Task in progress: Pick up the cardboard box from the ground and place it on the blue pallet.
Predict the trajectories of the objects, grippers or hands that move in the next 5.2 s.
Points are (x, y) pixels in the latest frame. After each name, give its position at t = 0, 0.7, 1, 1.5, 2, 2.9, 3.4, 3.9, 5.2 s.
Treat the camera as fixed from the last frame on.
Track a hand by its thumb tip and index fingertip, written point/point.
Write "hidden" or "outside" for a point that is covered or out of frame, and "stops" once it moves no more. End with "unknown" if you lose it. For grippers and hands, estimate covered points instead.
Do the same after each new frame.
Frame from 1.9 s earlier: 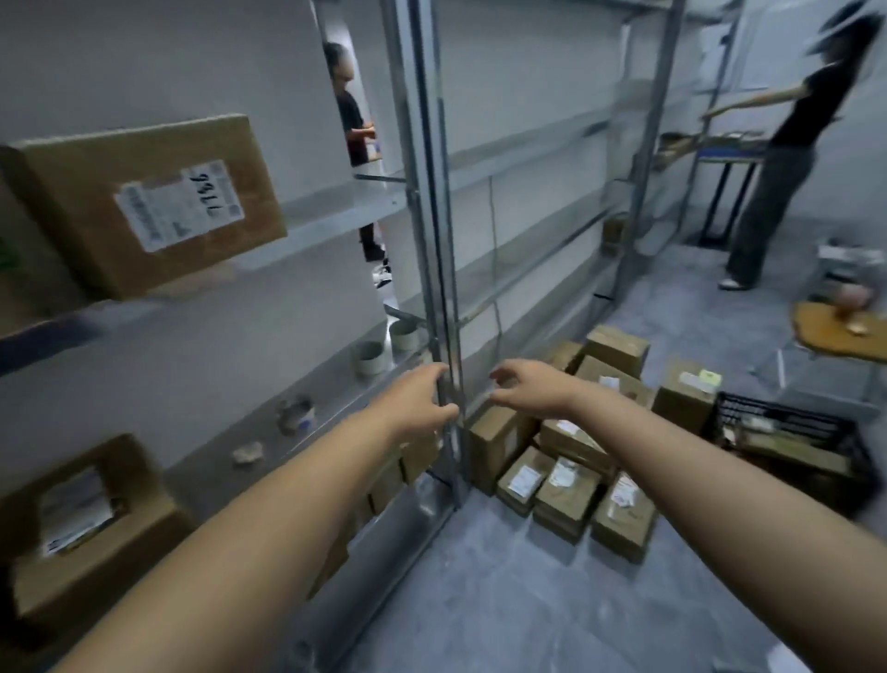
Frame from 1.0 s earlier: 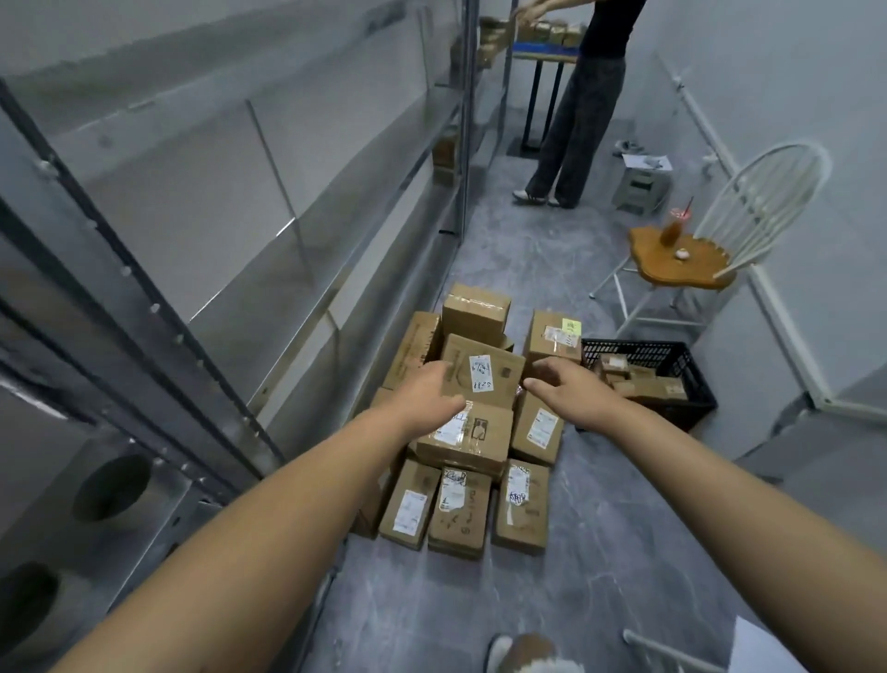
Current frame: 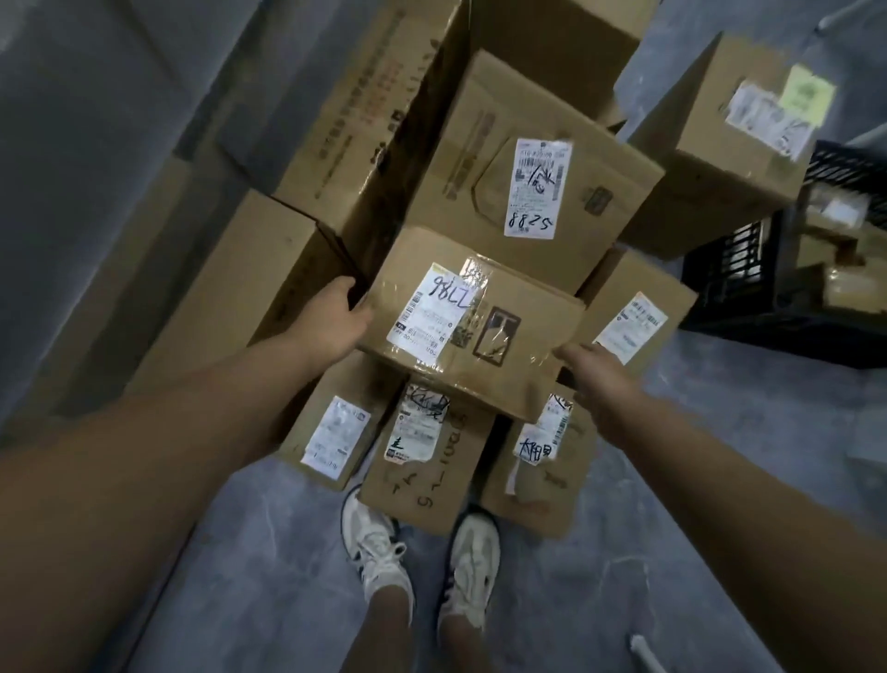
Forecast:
cardboard box with fragile symbol, labeled 7786: (471, 322) (512, 268) outside hidden hidden hidden hidden hidden hidden
left hand: (375, 302)/(351, 276) (333, 248)/(347, 232) unknown
right hand: (554, 351)/(567, 352) (671, 268)/(669, 281) unknown

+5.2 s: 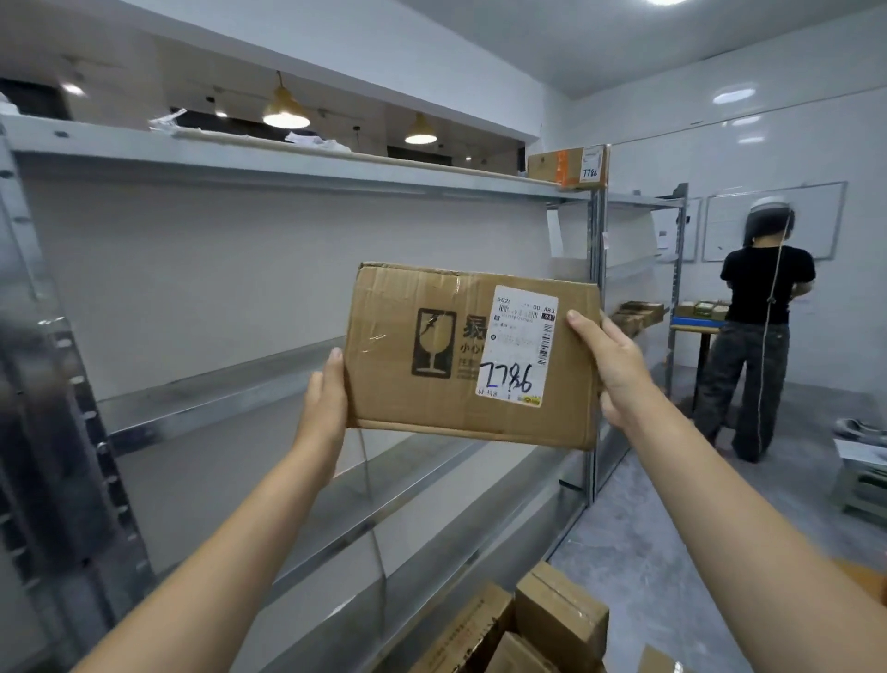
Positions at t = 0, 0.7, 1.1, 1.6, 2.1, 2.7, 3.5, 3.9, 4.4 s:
cardboard box with fragile symbol, labeled 7786: (473, 355) (101, 587) outside hidden hidden hidden hidden hidden hidden
left hand: (331, 347)/(350, 364) outside unknown
right hand: (567, 316)/(569, 307) (229, 489)/(229, 469) outside unknown

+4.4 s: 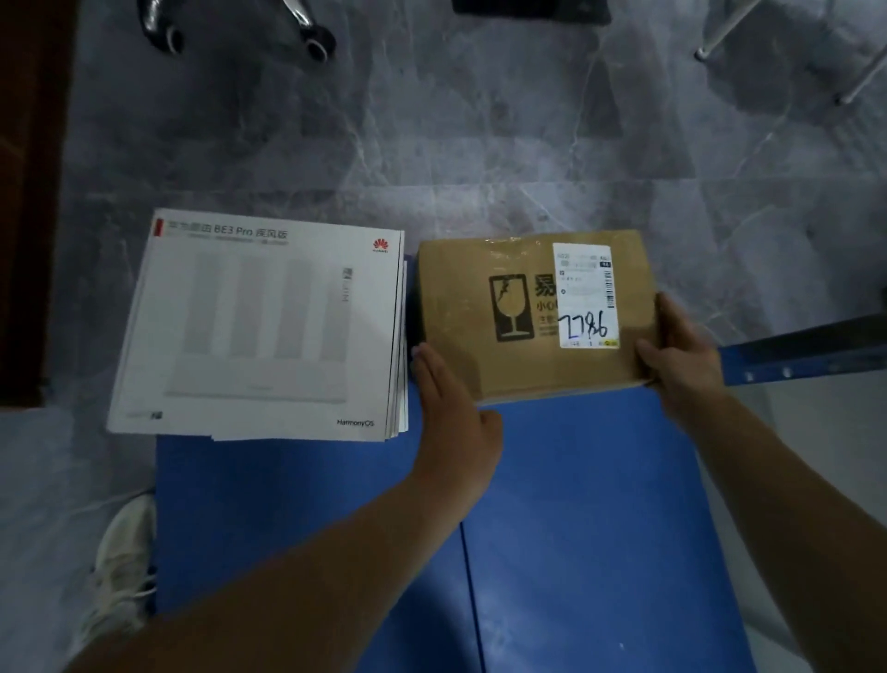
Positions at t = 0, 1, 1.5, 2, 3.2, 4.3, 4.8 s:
cardboard box with fragile symbol, labeled 7786: (538, 315) (538, 341) stops

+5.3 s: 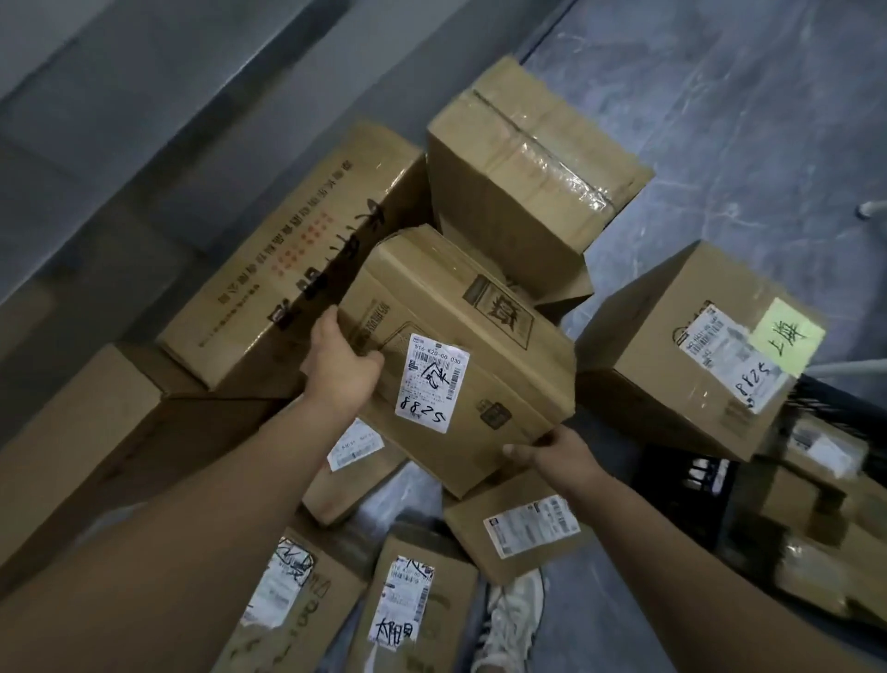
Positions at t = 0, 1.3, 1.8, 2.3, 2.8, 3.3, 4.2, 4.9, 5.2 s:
cardboard box labeled 5288: (455, 361) hidden hidden hidden hidden hidden outside outside outside

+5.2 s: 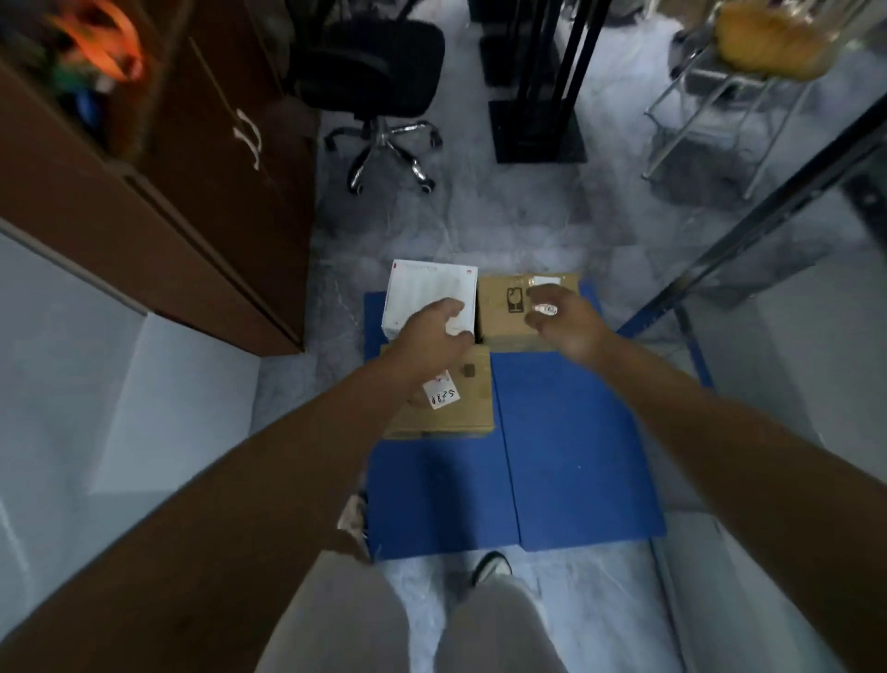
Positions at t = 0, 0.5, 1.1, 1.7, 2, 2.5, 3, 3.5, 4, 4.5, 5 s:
left hand: (469, 336)/(461, 310) (725, 280)/(739, 163) unknown
right hand: (525, 314)/(525, 294) (728, 309)/(769, 246) unknown

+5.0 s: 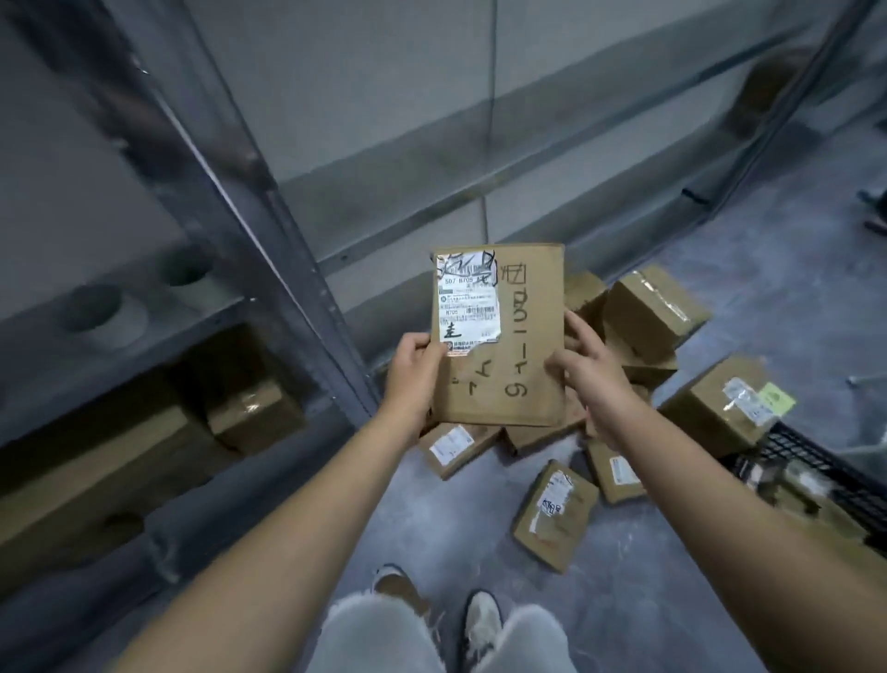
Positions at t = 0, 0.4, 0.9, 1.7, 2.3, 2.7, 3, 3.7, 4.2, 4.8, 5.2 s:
small cardboard box with handwriting and scribbled label: (498, 333) (197, 483) outside outside outside outside outside outside outside outside hidden
left hand: (441, 341)/(441, 344) (99, 533)/(118, 551) outside unknown
right hand: (550, 358)/(559, 307) (258, 464)/(226, 412) outside outside outside outside outside unknown

